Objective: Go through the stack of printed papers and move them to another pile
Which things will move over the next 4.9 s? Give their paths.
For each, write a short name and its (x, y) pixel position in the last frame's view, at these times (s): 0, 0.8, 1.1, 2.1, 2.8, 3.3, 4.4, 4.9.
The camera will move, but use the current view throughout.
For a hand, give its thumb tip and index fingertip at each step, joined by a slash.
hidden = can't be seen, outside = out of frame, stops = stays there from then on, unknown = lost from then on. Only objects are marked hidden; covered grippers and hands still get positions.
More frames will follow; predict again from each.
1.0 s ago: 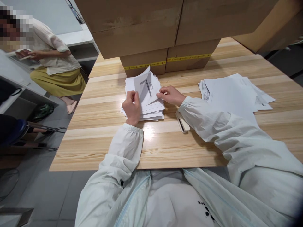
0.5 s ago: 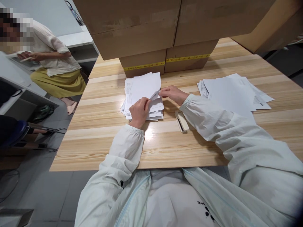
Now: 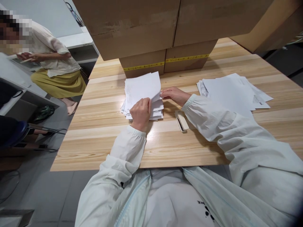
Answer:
white sheets with printed text and blank back: (143, 90) (174, 91) (176, 139) (175, 141) (177, 159) (185, 173) (211, 175) (218, 162)
left hand: (150, 100)/(148, 102) (147, 134)/(133, 114) (143, 140)/(145, 138) (157, 137)/(152, 135) (157, 148)/(151, 137) (141, 145)/(155, 139) (190, 159)/(176, 137) (194, 157)/(195, 148)

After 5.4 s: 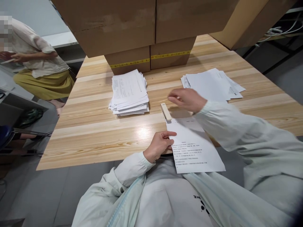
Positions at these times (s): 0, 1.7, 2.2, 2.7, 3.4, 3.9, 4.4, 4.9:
white sheets with printed text and blank back: (193, 145) (197, 155) (231, 95) (209, 92) (201, 84) stops
left hand: (177, 143)/(177, 135) (183, 153)/(185, 145) (165, 121)/(171, 118) (136, 100)/(135, 95) (138, 99)/(134, 93) (135, 96)/(134, 96) (126, 93)/(126, 94) (127, 95)/(128, 90)
right hand: (171, 98)/(170, 100) (220, 127)/(214, 129) (244, 80)/(248, 83) (222, 87)/(229, 79) (146, 93)/(146, 94) (145, 91)/(145, 91) (143, 94)/(143, 90) (145, 97)/(142, 92)

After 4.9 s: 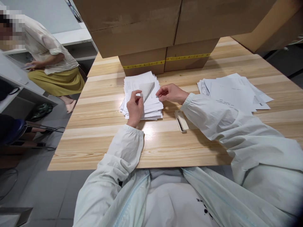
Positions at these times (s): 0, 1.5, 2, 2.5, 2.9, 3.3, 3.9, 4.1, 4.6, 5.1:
white sheets with printed form and table: (141, 88) (141, 89) (141, 88) (140, 89) (140, 89) (140, 90) (140, 89) (140, 89) (140, 90) (148, 106)
left hand: (140, 99)/(143, 94) (145, 100)/(147, 98) (150, 103)/(148, 98) (151, 104)/(149, 101) (151, 104)/(149, 101) (150, 104)/(149, 101) (152, 104)/(150, 101) (152, 103)/(150, 101) (149, 101)/(150, 103) (156, 121)/(156, 122)
right hand: (159, 102)/(157, 97) (153, 95)/(155, 96) (149, 86)/(155, 98) (148, 99)/(155, 101) (148, 98)/(156, 102) (151, 91)/(156, 100) (151, 101)/(158, 102) (151, 102)/(159, 102) (153, 98)/(156, 101) (157, 112)/(158, 116)

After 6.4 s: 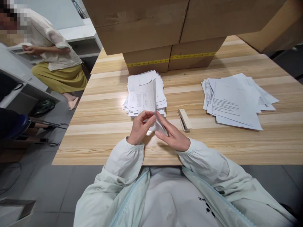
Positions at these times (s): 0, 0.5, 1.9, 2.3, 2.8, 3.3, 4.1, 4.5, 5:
white sheets with printed form and table: (148, 103) (146, 110) (157, 130) (171, 118) (173, 129) (185, 131) (211, 159) (208, 157) (209, 160)
left hand: (157, 116)/(155, 115) (120, 119)/(120, 127) (168, 138)/(168, 143) (157, 140)/(148, 133) (156, 133)/(152, 124) (159, 137)/(161, 133) (190, 151)/(194, 146) (191, 149)/(196, 145) (191, 149)/(196, 144)
right hand: (155, 133)/(154, 110) (165, 118)/(160, 115) unknown

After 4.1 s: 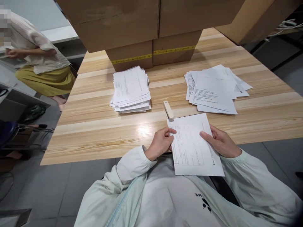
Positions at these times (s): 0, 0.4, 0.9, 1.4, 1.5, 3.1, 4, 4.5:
white sheets with printed form and table: (193, 145) (190, 143) (191, 146) (189, 145) (190, 145) (211, 88) stops
left hand: (173, 138)/(176, 134) (174, 136)/(178, 132) (174, 136)/(178, 132) (173, 137)/(178, 133) (173, 137)/(178, 132) (139, 98)/(137, 92) (130, 97)/(136, 91) (140, 97)/(137, 92)
right hand: (199, 131)/(195, 127) (209, 119)/(206, 107) (155, 98)/(156, 103) stops

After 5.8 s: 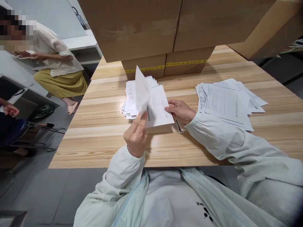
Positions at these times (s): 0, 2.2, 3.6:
white sheets with printed form: (152, 104) (188, 155) (206, 160)
left hand: (139, 123)/(148, 114) (172, 146)/(170, 150) (184, 150)/(184, 145)

